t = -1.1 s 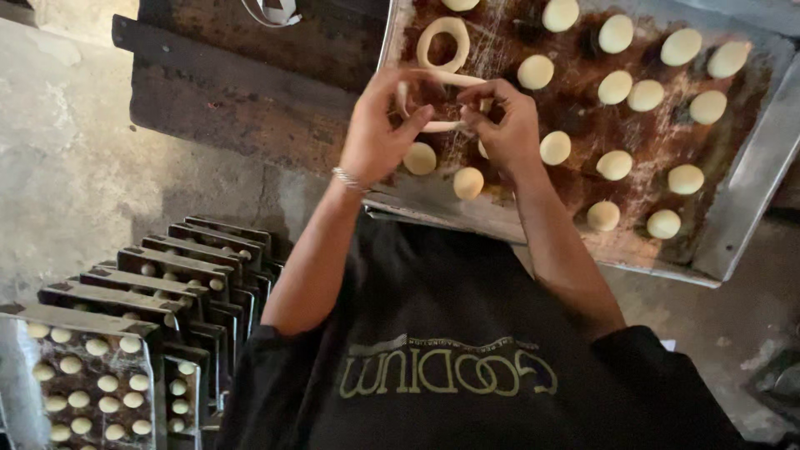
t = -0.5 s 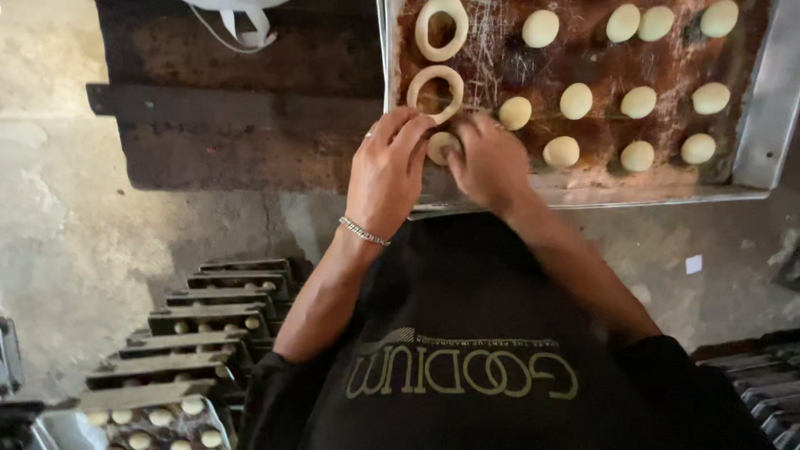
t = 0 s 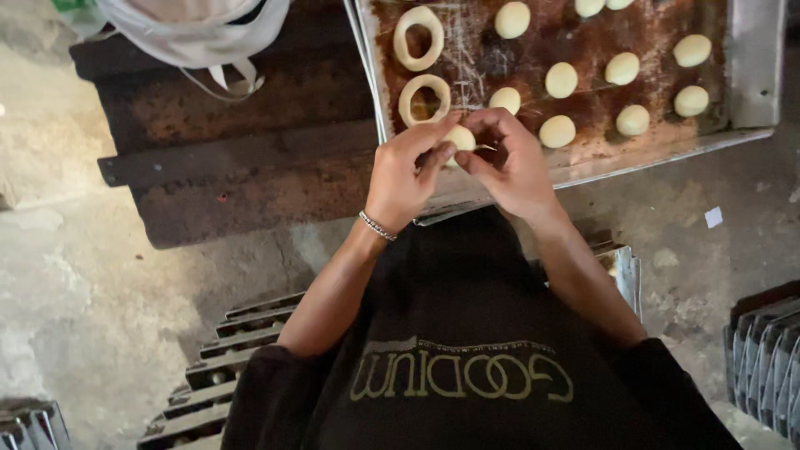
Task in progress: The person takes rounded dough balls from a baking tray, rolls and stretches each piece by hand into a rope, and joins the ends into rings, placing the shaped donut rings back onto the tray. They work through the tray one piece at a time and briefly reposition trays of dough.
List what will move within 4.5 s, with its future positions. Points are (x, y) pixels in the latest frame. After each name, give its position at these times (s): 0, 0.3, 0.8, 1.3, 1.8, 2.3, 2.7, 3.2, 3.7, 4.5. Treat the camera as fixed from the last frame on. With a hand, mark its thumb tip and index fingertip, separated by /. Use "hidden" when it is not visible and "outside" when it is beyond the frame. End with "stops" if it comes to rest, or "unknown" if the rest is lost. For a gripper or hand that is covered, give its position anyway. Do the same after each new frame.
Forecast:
dough piece: (458, 141) (464, 139) (431, 122) (450, 127) (477, 123) (475, 138) (423, 161) (435, 162) stops
left hand: (451, 149)/(457, 112) (454, 152)/(470, 110) (411, 108)/(412, 70) (407, 111)/(415, 61) (414, 134)/(436, 75) (431, 169)/(422, 116) (413, 178)/(403, 163) (446, 178)/(446, 168) (459, 140)/(440, 127) (505, 48)/(497, 4)
right hand: (463, 156)/(468, 124) (462, 145)/(484, 108) (499, 146)/(479, 107) (564, 129)/(521, 85) (561, 132)/(539, 93) (519, 152)/(533, 117) (441, 175)/(429, 153) (527, 102)/(527, 84) (512, 25)/outside (505, 48)/(506, 10)

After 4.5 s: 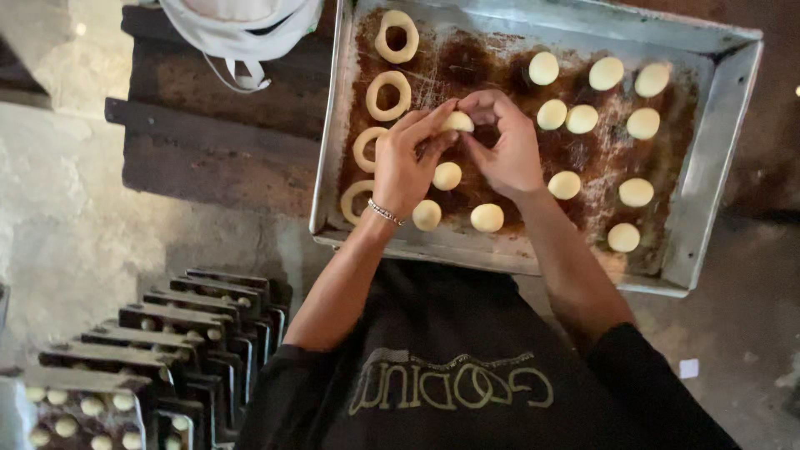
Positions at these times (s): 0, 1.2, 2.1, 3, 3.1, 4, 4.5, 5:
dough piece: (455, 122) (474, 100) (467, 52) stops
dough piece: (477, 115) (477, 115) (477, 115) (477, 114) (481, 113) (489, 117) (454, 110) (457, 112)
left hand: (452, 135)/(452, 98) (429, 75)/(445, 28) (435, 54)/(455, 35) (470, 119)/(487, 92) (477, 117)/(498, 91) (437, 112)/(459, 65) (440, 113)/(446, 95) (433, 167)/(441, 145)
right hand: (462, 135)/(465, 105) (520, 106)/(511, 64) (490, 68)/(483, 41) (475, 121)/(498, 103) (483, 119)/(508, 96) (572, 118)/(573, 73) (470, 116)/(466, 95) (439, 191)/(454, 173)

